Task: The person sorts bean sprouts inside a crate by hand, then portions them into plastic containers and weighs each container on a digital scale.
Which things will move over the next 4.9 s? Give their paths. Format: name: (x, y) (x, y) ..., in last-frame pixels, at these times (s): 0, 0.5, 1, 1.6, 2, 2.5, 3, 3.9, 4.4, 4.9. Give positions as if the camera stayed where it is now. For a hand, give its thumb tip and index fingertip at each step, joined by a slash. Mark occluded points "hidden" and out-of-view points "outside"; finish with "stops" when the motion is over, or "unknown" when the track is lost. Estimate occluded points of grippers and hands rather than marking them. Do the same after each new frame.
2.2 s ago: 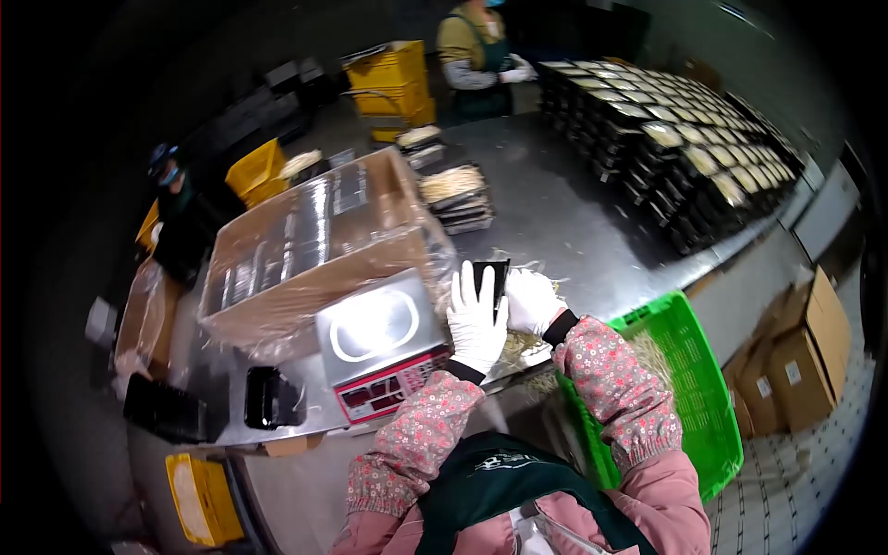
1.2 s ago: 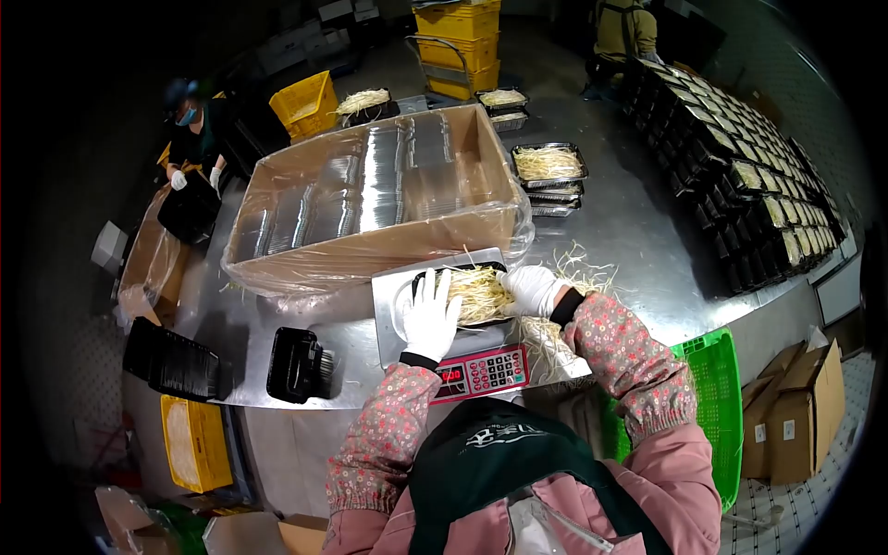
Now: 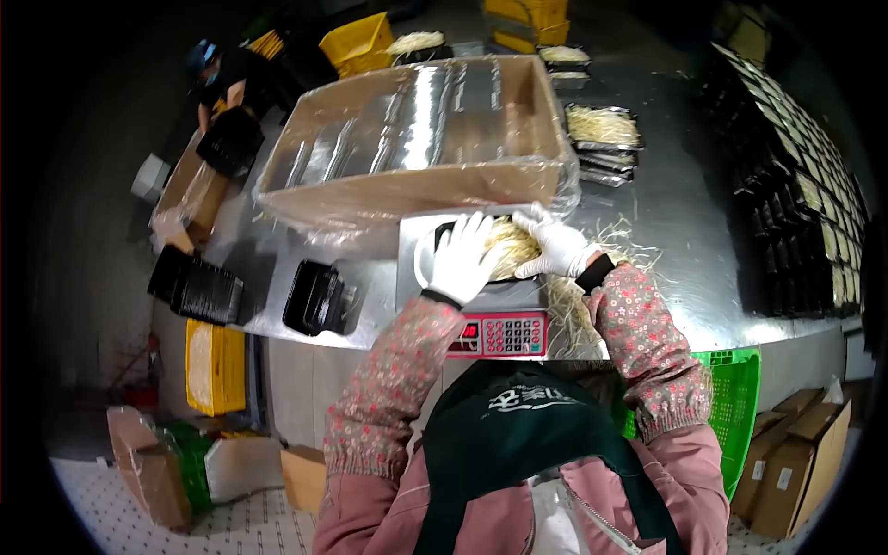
black plastic tray filled with bean sprouts: (488, 251) (488, 247) (489, 248) (486, 245) (493, 245) (486, 243) (481, 238) (492, 254) (490, 259) (505, 263)
clear plastic lid: hidden hidden hidden hidden hidden hidden hidden (494, 247) (499, 255) (526, 263)
left hand: (494, 251)/(485, 217) (483, 254)/(480, 225) (421, 232)/(413, 207) (500, 277)/(488, 218) (497, 270)/(482, 215) (505, 249)/(495, 226) (508, 250)/(494, 217) (452, 231)/(445, 221) (437, 239)/(437, 232) (447, 292)/(448, 289)
right hand: (524, 268)/(517, 212) (552, 234)/(559, 232) (530, 294)/(528, 286) (538, 261)/(537, 234) (600, 226)/(601, 227) (479, 238)/(496, 211) (524, 149)/(525, 148) (532, 215)/(533, 205) (511, 220)/(513, 226) (529, 280)/(541, 280)

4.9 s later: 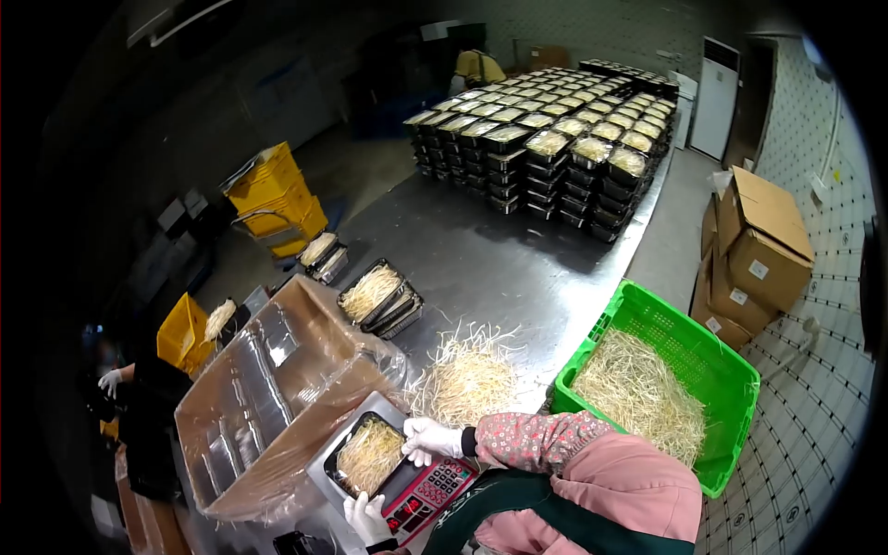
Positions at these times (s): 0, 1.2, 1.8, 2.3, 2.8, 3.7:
black plastic tray filled with bean sprouts: (369, 456) (337, 399) (361, 258) (375, 249) (484, 205) (532, 161)
clear plastic lid: (368, 454) (322, 398) (360, 247) (377, 239) (485, 198) (532, 157)
stack of lidded sprout trays: (380, 301) (380, 301) (380, 301) (393, 290) (494, 243) (521, 219)
left hand: (367, 495)/(367, 493) (329, 483)/(325, 472) (374, 293)/(361, 269) (380, 279)/(372, 255) (495, 236)/(481, 210) (513, 214)/(506, 197)
right hand: (403, 447)/(410, 440) (372, 370)/(380, 364) (397, 281)/(399, 287) (407, 312)/(407, 310) (509, 266)/(513, 269) (525, 247)/(533, 242)

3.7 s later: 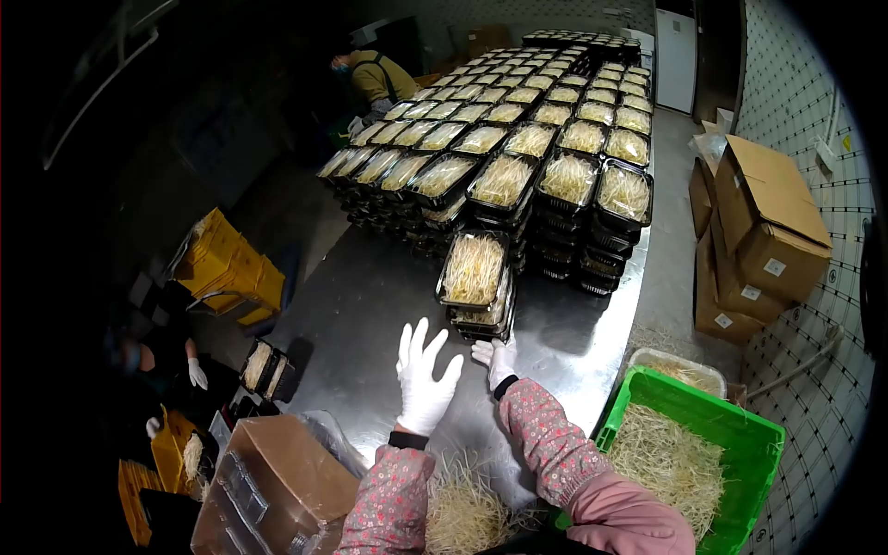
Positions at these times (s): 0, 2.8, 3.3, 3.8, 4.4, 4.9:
stack of lidded sprout trays: (481, 308) (496, 247) stops
bunch of bean sprouts: hidden hidden hidden hidden (725, 527) (699, 496)

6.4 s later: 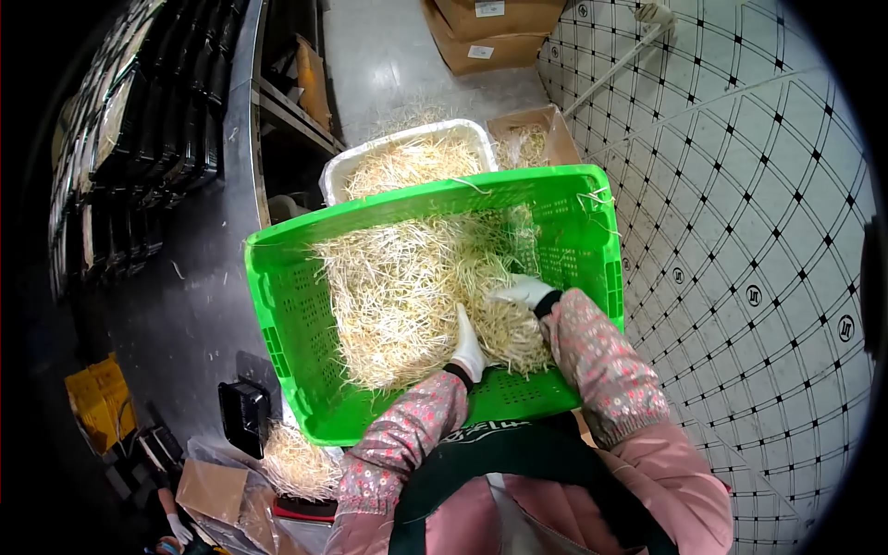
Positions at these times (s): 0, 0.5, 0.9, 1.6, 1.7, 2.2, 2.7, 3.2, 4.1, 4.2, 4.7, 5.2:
bunch of bean sprouts: (499, 312) (515, 288) (487, 315) hidden hidden hidden hidden hidden hidden hidden hidden hidden
handful of bean sprouts: hidden hidden hidden hidden hidden hidden hidden hidden hidden hidden (421, 356) (427, 324)
left hand: (461, 304)/(490, 311) (479, 325)/(504, 319) (398, 325)/(409, 325) (334, 373)/(350, 358) (326, 377)/(342, 361) (313, 354)/(305, 333) (406, 367)/(404, 343) (383, 369)/(381, 353) (398, 373)/(398, 342) (384, 336)/(378, 307) (406, 393)/(383, 325) (400, 371)/(387, 347)
right hand: (489, 295)/(486, 286) (509, 370)/(537, 321) (519, 372)/(530, 330) (453, 285)/(491, 234) (462, 283)/(492, 239) (447, 324)/(417, 249) (450, 360)/(433, 333) (466, 348)/(469, 345) (444, 361)/(429, 333) (425, 314)/(420, 290) (453, 379)/(427, 316) (469, 321)/(437, 282)

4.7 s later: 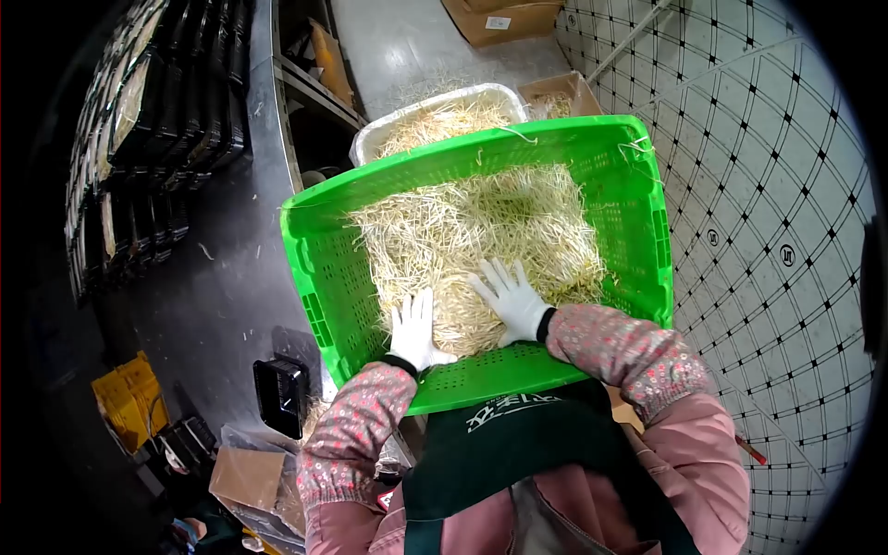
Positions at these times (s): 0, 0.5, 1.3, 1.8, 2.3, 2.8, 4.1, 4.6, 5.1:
handful of bean sprouts: (465, 322) (471, 288) (447, 124) (444, 123) hidden hidden hidden hidden hidden
handful of bean sprouts: hidden hidden hidden hidden hidden hidden (454, 225) (466, 247) (487, 247)
left hand: (454, 358)/(428, 288) (449, 333)/(435, 309) (435, 357)/(436, 322) (462, 352)/(441, 295) (401, 315)/(385, 291) (452, 286)/(446, 263) (443, 346)/(452, 299) (461, 269)/(430, 212) (462, 279)/(455, 259)
right hand: (503, 340)/(475, 274) (518, 277)/(484, 238) (474, 159)/(468, 107) (534, 255)/(556, 192) (544, 255)/(524, 184) (503, 268)/(489, 228) (489, 247)/(469, 188) (501, 255)/(466, 194) (526, 233)/(505, 218)

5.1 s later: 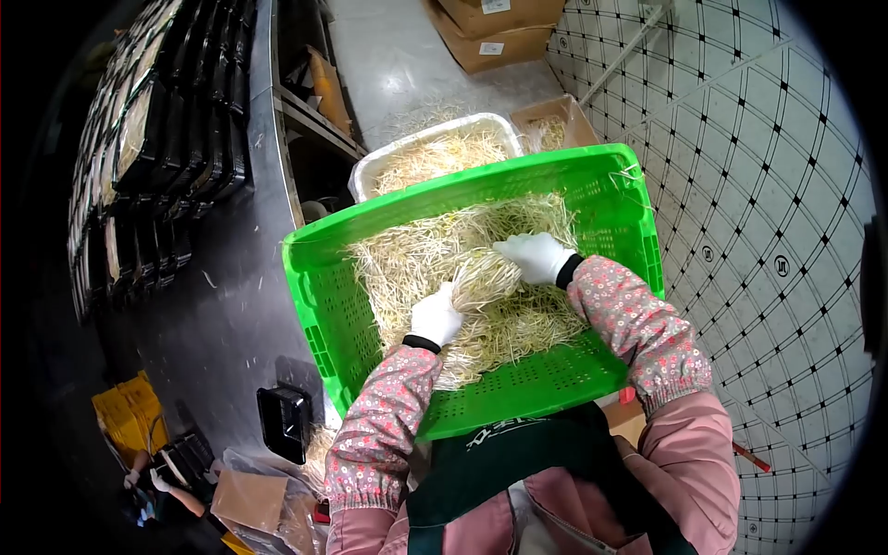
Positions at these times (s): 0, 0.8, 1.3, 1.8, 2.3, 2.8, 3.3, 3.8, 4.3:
black plastic tray: (284, 420) (284, 420) (284, 420) (284, 420) (284, 420) (284, 420) (284, 421) (291, 448) outside
handful of bean sprouts: (484, 276) (441, 154) (423, 160) hidden hidden hidden hidden hidden hidden
portion of bean sprouts: hidden hidden (432, 327) (439, 339) (430, 319) (424, 317) (426, 318) (440, 321) (322, 550)
left hand: (459, 310)/(452, 290) (431, 319)/(419, 275) (439, 374)/(432, 342) (413, 364)/(389, 342) (361, 393)/(348, 364) (281, 478)/(268, 473) (290, 447)/(289, 446) (281, 472)/(279, 469) outside
right hand: (521, 264)/(500, 250) (460, 170)/(446, 133) (435, 296)/(429, 278) (421, 309)/(428, 272) (444, 332)/(436, 268) (453, 338)/(430, 267) (456, 339)/(436, 279) (475, 336)/(438, 274) (330, 548)/(310, 548)

